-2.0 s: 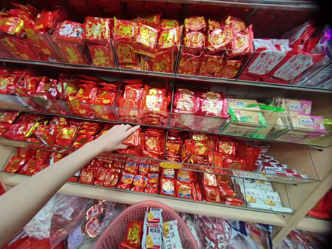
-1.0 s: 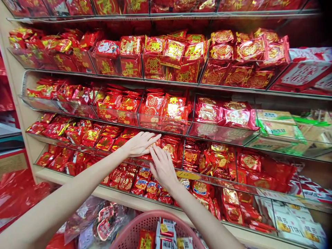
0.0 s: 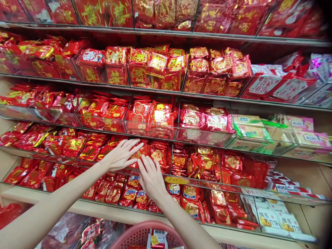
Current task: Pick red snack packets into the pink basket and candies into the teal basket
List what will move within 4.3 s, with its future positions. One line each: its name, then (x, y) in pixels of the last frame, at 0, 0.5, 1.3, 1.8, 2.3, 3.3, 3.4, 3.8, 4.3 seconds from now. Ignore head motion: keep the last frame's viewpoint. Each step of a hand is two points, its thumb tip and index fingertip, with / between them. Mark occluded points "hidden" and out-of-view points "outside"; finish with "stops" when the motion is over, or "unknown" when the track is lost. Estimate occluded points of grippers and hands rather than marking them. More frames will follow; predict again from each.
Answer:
left hand: (137, 160)/(143, 144) (137, 165)/(145, 150) (132, 167)/(141, 151) (133, 160)/(139, 144) (143, 154)/(147, 145) (157, 152)/(163, 146) (154, 153)/(159, 146) (134, 155)/(139, 146) (135, 153)/(137, 150)
right hand: (142, 174)/(138, 159) (142, 172)/(140, 157) (141, 172)/(138, 157) (142, 175)/(139, 161) (145, 182)/(142, 166) (161, 183)/(157, 168) (157, 178)/(153, 162) (153, 157)/(154, 145) (156, 151)/(156, 149)

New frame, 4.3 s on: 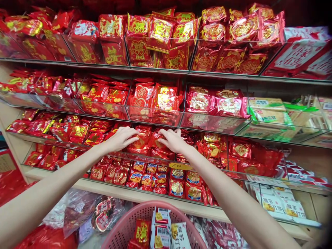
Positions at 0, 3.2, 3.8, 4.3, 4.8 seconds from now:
left hand: (138, 139)/(140, 137) (186, 182)/(183, 174) (194, 177)/(189, 175) (192, 172)/(189, 172) (191, 169)/(190, 169)
right hand: (159, 138)/(159, 136) outside outside outside outside

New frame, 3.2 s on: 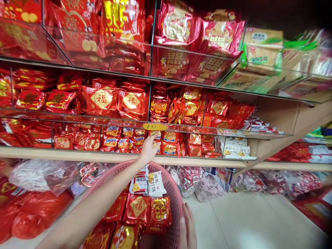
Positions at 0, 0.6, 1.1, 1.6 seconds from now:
left hand: (160, 143)/(158, 137) (169, 137)/(165, 137) (168, 134)/(165, 134) (165, 131)/(165, 132)
right hand: (183, 221)/(183, 205) (185, 220)/(185, 208) (184, 218)/(185, 208) (185, 208)/(189, 197)

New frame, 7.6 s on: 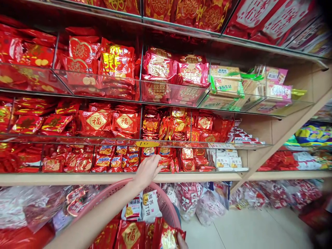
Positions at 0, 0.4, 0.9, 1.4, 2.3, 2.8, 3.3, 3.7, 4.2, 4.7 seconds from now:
red snack packet with gold and blue label: hidden (168, 246) (165, 247) outside (185, 246) outside outside outside outside outside
left hand: (162, 166)/(162, 164) (168, 238)/(163, 226) (163, 237)/(164, 229) outside/(176, 225) outside/(156, 239) outside outside outside outside outside

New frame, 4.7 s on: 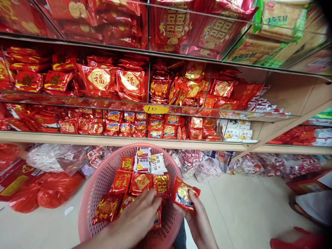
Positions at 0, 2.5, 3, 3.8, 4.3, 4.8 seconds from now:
red snack packet with gold and blue label: (185, 194) hidden (176, 164) (150, 167) (135, 175) (134, 178)
left hand: (150, 210)/(163, 197) (160, 129)/(164, 123) (166, 169)/(178, 164) (137, 174)/(146, 167) (131, 177)/(129, 177) (130, 179)/(127, 180)

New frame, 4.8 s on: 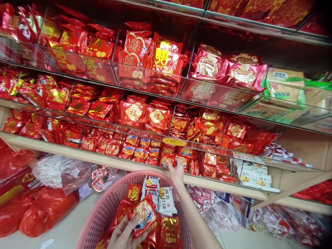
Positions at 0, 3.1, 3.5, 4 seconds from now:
red snack packet with gold and blue label: (144, 215) (147, 209) (153, 219) outside
red snack packet with gold and blue label: (168, 160) (169, 198) (160, 213) (169, 246)
left hand: (141, 216)/(135, 216) (149, 208)/(146, 203) (146, 204)/(153, 203) (161, 240)/(155, 223)
right hand: (168, 159)/(172, 160) (171, 194)/(176, 183) (161, 210)/(167, 192) (174, 243)/(171, 219)

